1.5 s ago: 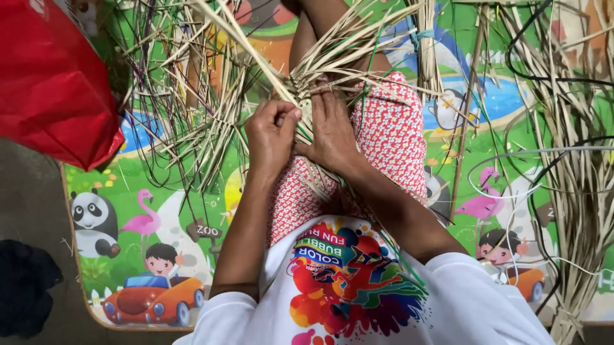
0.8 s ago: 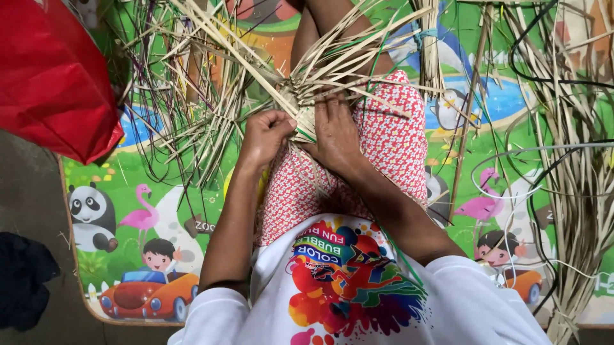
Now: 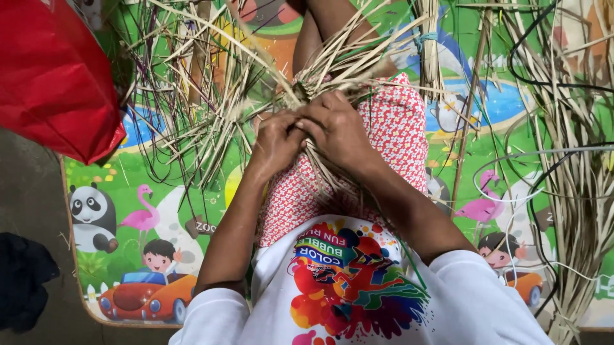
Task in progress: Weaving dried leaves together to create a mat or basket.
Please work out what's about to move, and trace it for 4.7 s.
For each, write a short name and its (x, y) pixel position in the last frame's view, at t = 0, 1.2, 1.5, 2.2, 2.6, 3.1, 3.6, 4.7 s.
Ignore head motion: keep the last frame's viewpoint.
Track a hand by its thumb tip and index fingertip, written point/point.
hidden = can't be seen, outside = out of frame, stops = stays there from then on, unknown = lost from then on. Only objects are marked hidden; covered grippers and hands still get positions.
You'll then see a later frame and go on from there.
left hand: (302, 127)/(307, 126) (310, 130)/(310, 134) (311, 128)/(310, 133) (308, 122)/(307, 127) (311, 126)/(315, 134) (310, 123)/(305, 134) (311, 111)/(308, 118) (296, 127)/(301, 128)
right hand: (299, 123)/(298, 114) (312, 120)/(312, 130) (311, 99)/(303, 96) (328, 139)/(330, 136) (315, 119)/(310, 128) (324, 150)/(333, 153) (316, 133)/(320, 146) (318, 124)/(317, 137)

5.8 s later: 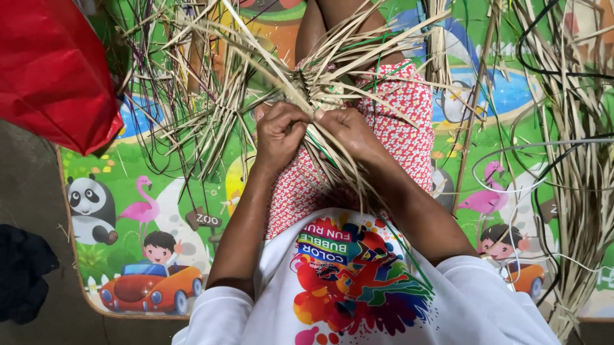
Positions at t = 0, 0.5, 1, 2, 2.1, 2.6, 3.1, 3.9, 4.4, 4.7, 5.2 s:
left hand: (301, 122)/(308, 121) (303, 123)/(306, 116) (311, 126)/(305, 115) (321, 109)/(316, 118) (324, 111)/(316, 119) (321, 113)/(318, 122) (326, 115)/(319, 125) (312, 97)/(307, 111) (291, 99)/(292, 96) (300, 102)/(297, 103) (295, 116)/(293, 113)
right hand: (326, 116)/(327, 132) (324, 126)/(326, 137) (324, 123)/(328, 134) (323, 112)/(324, 105) (327, 94)/(331, 93) (319, 98)/(325, 99) (305, 106)/(308, 87) (276, 152)/(289, 126) (294, 140)/(318, 77) (299, 132)/(319, 77) (291, 137)/(318, 89)

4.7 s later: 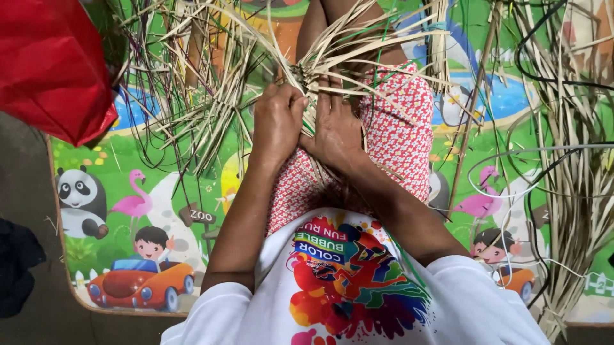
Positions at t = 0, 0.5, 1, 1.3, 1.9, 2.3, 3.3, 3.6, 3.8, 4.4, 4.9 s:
partly woven dried-leaf basket: (312, 100) (311, 105) (313, 108) (315, 100) (321, 105) (321, 103) (321, 110) (323, 110) (325, 110) (321, 104) (321, 102)
left hand: (304, 102)/(300, 102) (297, 116)/(295, 112) (303, 116)/(300, 114) (306, 120)/(310, 115) (305, 123)/(309, 117) (309, 121)/(316, 117) (317, 122)/(316, 124) (313, 119)/(314, 121) (314, 116)/(315, 122) (312, 111)/(309, 113) (312, 109)/(311, 119)
right hand: (300, 131)/(324, 77) (293, 136)/(321, 89) (299, 150)/(323, 99) (308, 125)/(310, 102) (325, 136)/(326, 128) (323, 132)/(325, 138) (313, 75)/(322, 71) (311, 99)/(301, 94) (305, 90)/(317, 93) (333, 143)/(334, 141) (328, 128)/(335, 132)

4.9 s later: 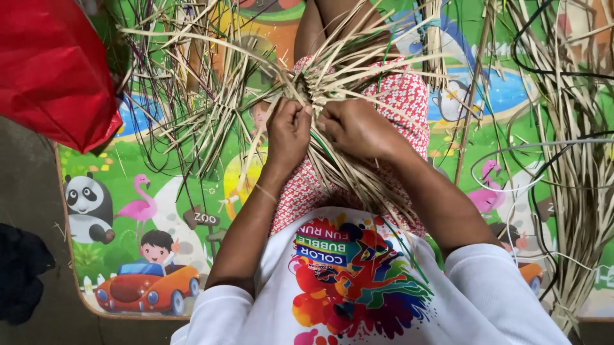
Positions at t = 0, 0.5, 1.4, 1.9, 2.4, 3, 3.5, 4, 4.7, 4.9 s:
left hand: (308, 108)/(307, 118) (310, 112)/(304, 126) (319, 100)/(311, 108) (297, 124)/(298, 113) (300, 113)/(306, 116) (307, 108)/(299, 105) (304, 117)/(305, 116) (310, 121)/(316, 114) (303, 102)/(305, 103) (300, 100)/(301, 104)
right hand: (324, 127)/(332, 130) (323, 106)/(325, 103) (310, 124)/(325, 135) (312, 122)/(324, 136) (312, 123)/(324, 136) (311, 122)/(326, 137) (316, 121)/(329, 135) (315, 126)/(325, 131) (315, 130)/(321, 124) (315, 132)/(322, 124)

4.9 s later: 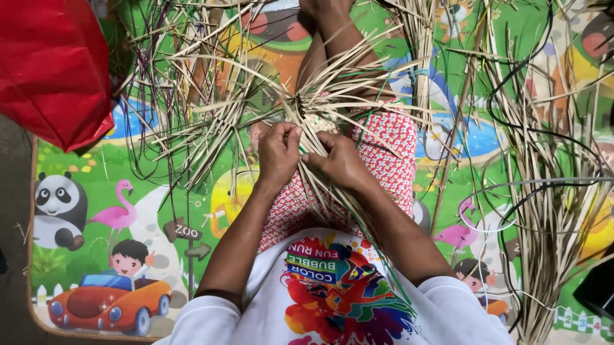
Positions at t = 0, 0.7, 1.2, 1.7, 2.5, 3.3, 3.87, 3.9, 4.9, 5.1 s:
left hand: (298, 128)/(299, 132) (303, 118)/(299, 130) (297, 116)/(297, 128) (313, 125)/(303, 136) (316, 129)/(305, 139) (321, 131)/(310, 137) (325, 145)/(317, 154) (325, 145)/(317, 155) (326, 140)/(316, 135) (327, 135)/(319, 135)
right hand: (310, 159)/(317, 152) (320, 188)/(328, 183) (351, 239)/(355, 226) (331, 213)/(358, 166) (311, 196)/(331, 140) (345, 232)/(343, 196) (332, 149)/(324, 143) (332, 144)/(321, 138) (270, 179)/(271, 173) (239, 270)/(244, 253)

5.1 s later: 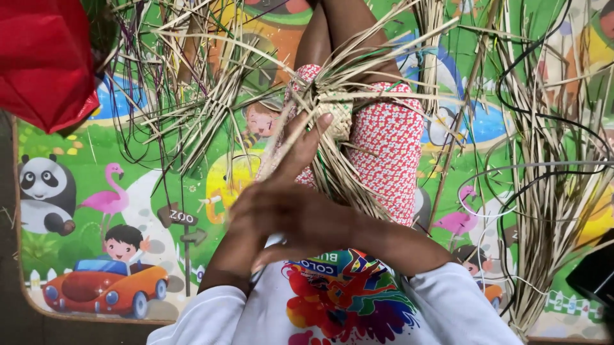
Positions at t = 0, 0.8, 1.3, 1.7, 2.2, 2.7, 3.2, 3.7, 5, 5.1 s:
partly woven dried-leaf basket: (331, 112) (330, 113) (331, 110) (330, 109) (326, 108) (333, 109) (326, 108) (329, 107) (317, 122) (317, 122)
left hand: (332, 121)/(322, 120) (330, 125)/(326, 128) (330, 119)/(313, 138) (331, 119)/(319, 138) (330, 118)/(319, 135) (317, 132)/(327, 114) (322, 119)/(321, 133) (326, 114)/(311, 93) (305, 123)/(299, 120) (306, 126)/(297, 123)
right hand: (244, 265)/(249, 247) (325, 87)/(347, 30) (349, 85)/(346, 84) (352, 100)/(339, 88) (322, 79)/(330, 83) (270, 230)/(266, 201) (315, 102)/(320, 97) (345, 52)/(359, 62) (305, 158)/(331, 99) (305, 159)/(331, 102)

